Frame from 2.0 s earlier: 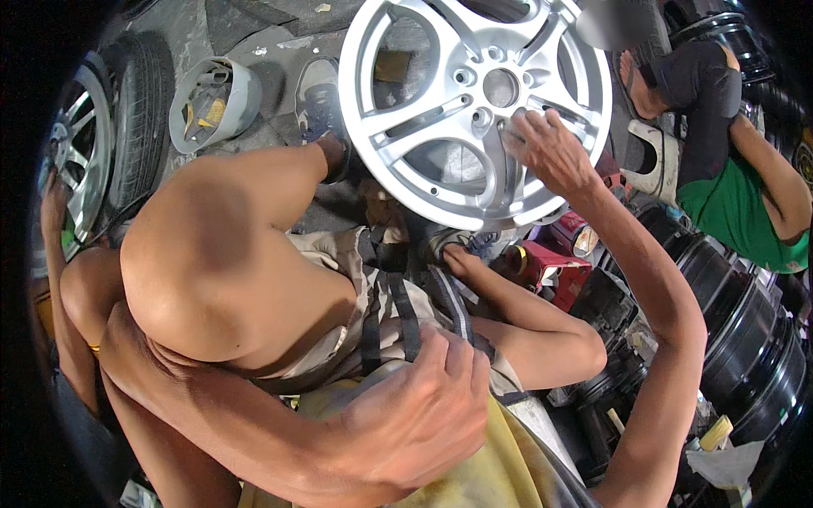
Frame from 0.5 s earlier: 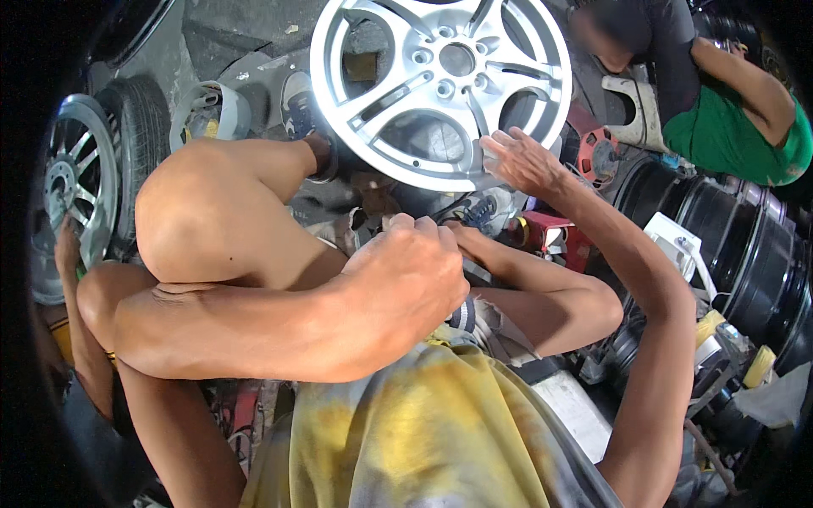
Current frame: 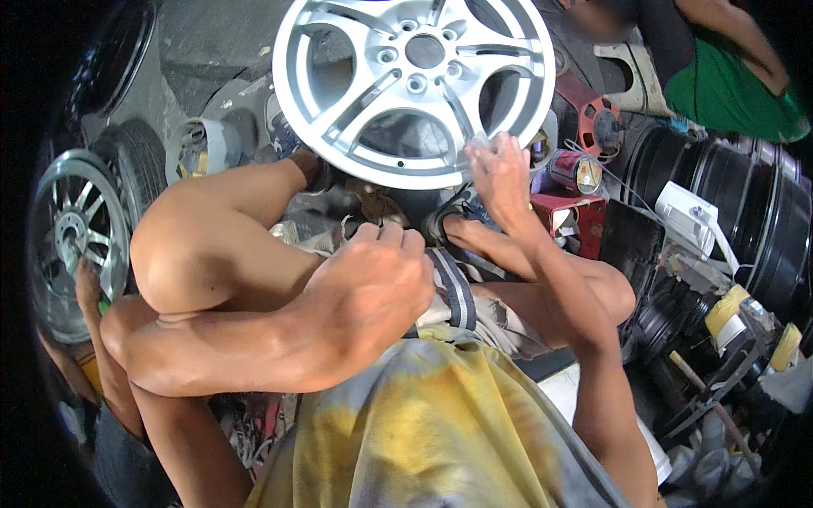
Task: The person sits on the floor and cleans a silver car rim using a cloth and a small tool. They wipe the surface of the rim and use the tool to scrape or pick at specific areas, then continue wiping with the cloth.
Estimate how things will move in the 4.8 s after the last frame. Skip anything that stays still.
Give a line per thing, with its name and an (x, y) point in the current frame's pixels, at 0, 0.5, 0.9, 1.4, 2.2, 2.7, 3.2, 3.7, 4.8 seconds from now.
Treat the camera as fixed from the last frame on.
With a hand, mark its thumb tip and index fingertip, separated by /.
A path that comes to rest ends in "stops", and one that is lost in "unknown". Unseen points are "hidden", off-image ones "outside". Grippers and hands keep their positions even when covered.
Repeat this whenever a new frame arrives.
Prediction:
small tan sandpaper piece: hidden (474, 152) (469, 150) (471, 162) (463, 134) hidden hidden hidden hidden
left hand: (361, 292)/(376, 264) (354, 280)/(400, 246) (342, 294)/(413, 252) (391, 315)/(431, 269) (396, 305)/(414, 274) (396, 276)/(408, 249) (327, 229)/(319, 220) (399, 227)/(388, 219) (450, 128)/(470, 123)
right hand: (469, 156)/(473, 150) (463, 155)/(470, 158) (460, 159)/(467, 160) (464, 165)/(471, 168) (451, 131)/(453, 139) (445, 104)/(449, 111) (438, 93)/(444, 96) (438, 98)/(446, 106) (621, 295)/(614, 300)

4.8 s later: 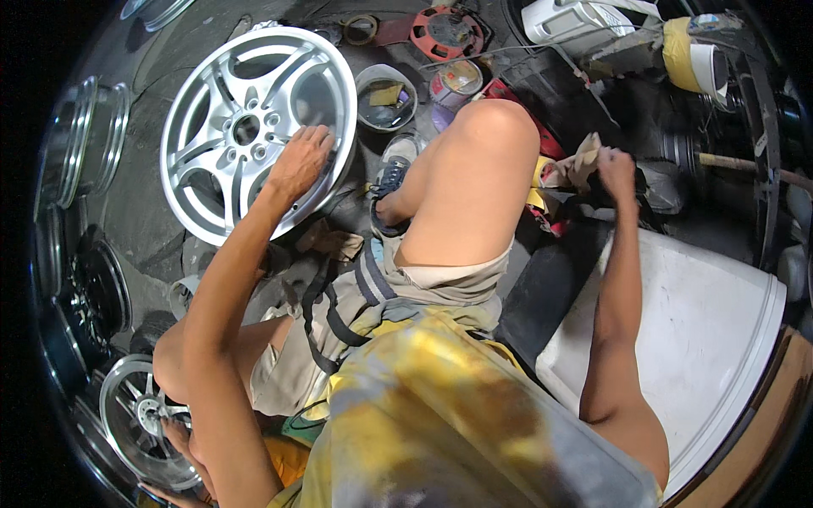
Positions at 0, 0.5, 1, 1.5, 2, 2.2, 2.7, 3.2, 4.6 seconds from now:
beige wiping cloth: (575, 165) (686, 93) outside (246, 125) (233, 134) (264, 126) (300, 137) (175, 145) (157, 157)
small tan sandpaper piece: hidden (783, 133) (688, 54) (515, 3) (363, 18) (371, 32) (423, 31) (396, 24) (272, 197)
left hand: (313, 153)/(325, 136) (342, 122)/(344, 114) outside (260, 139)/(288, 138) (256, 158)/(251, 151) (300, 167)/(292, 147) (311, 180)/(313, 152) (133, 171)/(144, 166) (157, 168)/(153, 164)
right hand: (601, 146)/(603, 156) (801, 167)/(795, 139) unknown

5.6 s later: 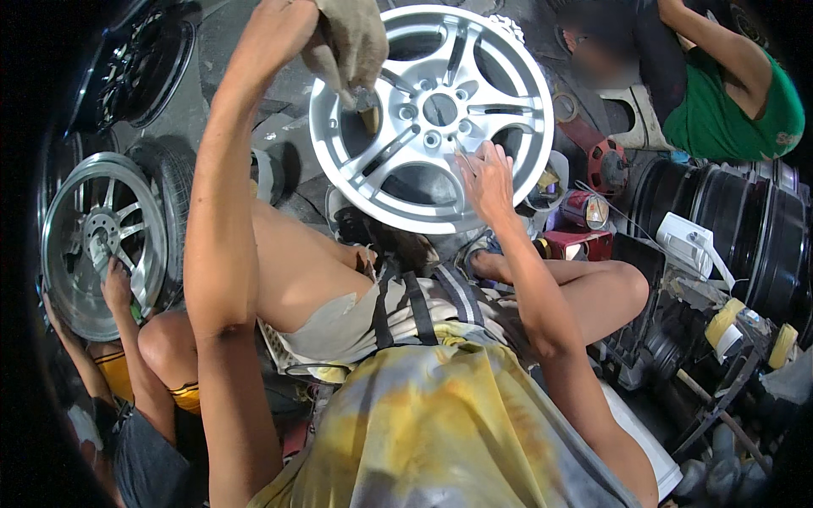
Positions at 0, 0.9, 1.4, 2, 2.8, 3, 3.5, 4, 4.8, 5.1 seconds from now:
beige wiping cloth: (348, 44) (337, 32) (342, 33) (352, 60) (332, 70) (326, 76) (321, 72) (339, 61) (337, 78) (348, 78)
small tan sandpaper piece: (467, 157) (446, 147) hidden hidden hidden hidden (464, 163) hidden hidden hidden
left hand: outside/(345, 8) outside/(301, 16) outside/(306, 16) outside/(355, 4) outside/(332, 13) outside/(322, 12) outside/(311, 9) outside/(334, 10) outside/(318, 11) (321, 1)/(321, 10)
right hand: (458, 164)/(459, 155) (442, 157)/(447, 153) (446, 165)/(450, 161) (462, 160)/(455, 149) (459, 153)/(459, 143) (460, 167)/(465, 160) (461, 166)/(464, 165) (456, 156)/(461, 158) (492, 180)/(480, 172) (492, 179)/(491, 174)

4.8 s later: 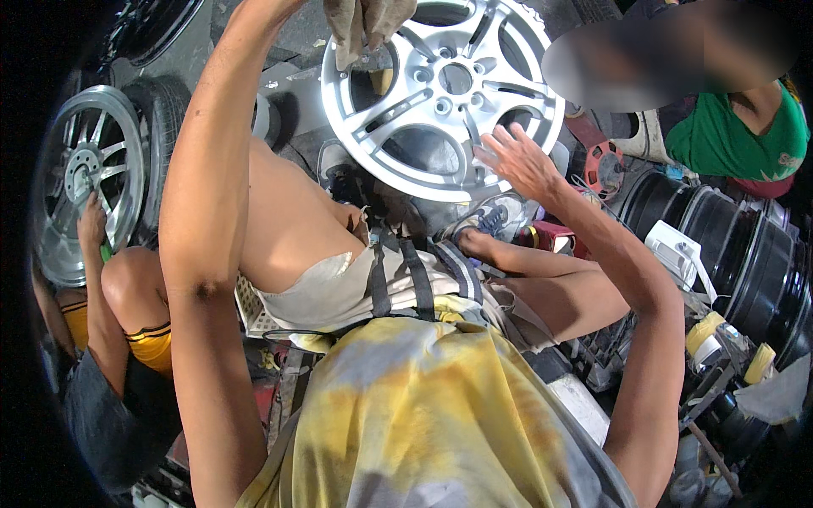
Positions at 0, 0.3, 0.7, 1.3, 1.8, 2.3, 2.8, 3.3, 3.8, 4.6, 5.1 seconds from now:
beige wiping cloth: (367, 23) (378, 26) (368, 31) (380, 31) (375, 35) (378, 38) (375, 42) (378, 43) (386, 46) (371, 44) (393, 39)
right hand: (496, 158)/(485, 149) (496, 158)/(495, 153) (496, 145)/(488, 138) (493, 132)/(479, 122) (487, 129)/(485, 121) (491, 125)/(480, 118) (490, 133)/(480, 121) (490, 132)/(481, 123) (495, 157)/(489, 149) (495, 182)/(490, 170) (469, 170)/(477, 177)

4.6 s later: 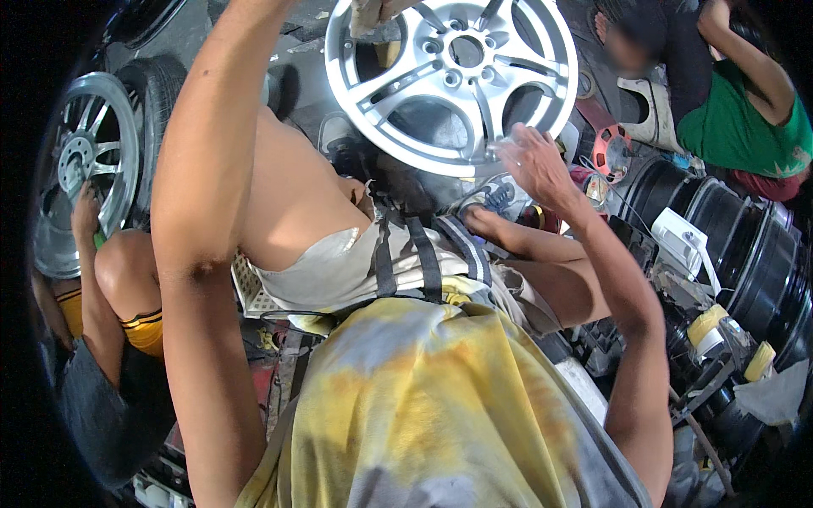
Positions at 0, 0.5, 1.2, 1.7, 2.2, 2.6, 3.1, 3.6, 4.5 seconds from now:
beige wiping cloth: (379, 11) (403, 7) (416, 11) (411, 9) (408, 6) outside outside outside (477, 135)
small tan sandpaper piece: hidden hidden (488, 143) hidden hidden hidden (488, 148) (480, 150) (559, 152)
left hand: outside outside outside outside outside outside outside outside (480, 197)/(495, 158)
right hand: (502, 160)/(497, 147) (476, 146)/(484, 154) (483, 143)/(485, 154) (478, 145)/(482, 156) (479, 152)/(483, 163) (480, 153)/(484, 158) (482, 153)/(485, 153) (475, 156)/(479, 156) (569, 157)/(556, 162)

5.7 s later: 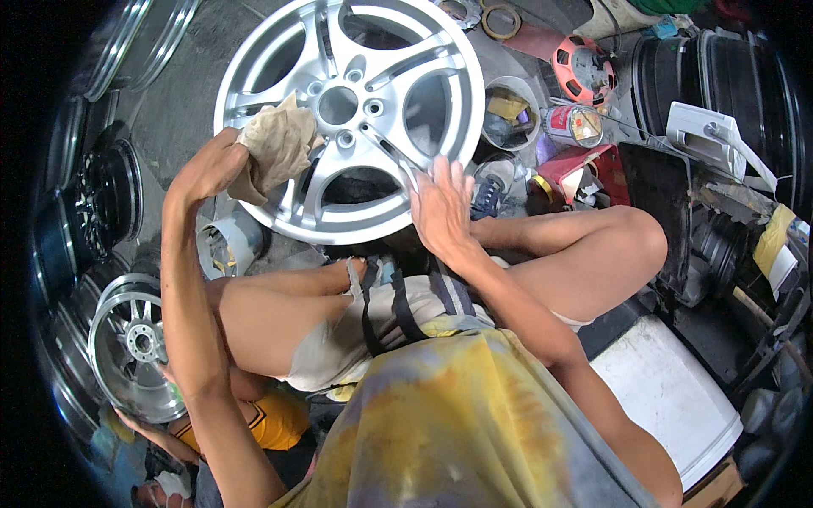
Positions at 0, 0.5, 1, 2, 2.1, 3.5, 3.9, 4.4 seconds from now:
beige wiping cloth: (274, 147) (278, 143) (281, 138) (325, 126) (331, 125) (324, 117) (335, 116) (342, 131)
left hand: (250, 150)/(252, 157) (264, 132)/(264, 143) (258, 131)/(261, 138) (331, 143)/(336, 132) (340, 149)/(346, 138) (310, 118)/(325, 117) (342, 132)/(345, 138) (368, 172)/(377, 136)
right hand: (408, 192)/(414, 176) (397, 183)/(401, 167) (375, 157)/(378, 141) (417, 188)/(410, 163) (414, 190)/(407, 164) (374, 148)/(369, 139) (390, 160)/(385, 144) (489, 146)/(484, 145)

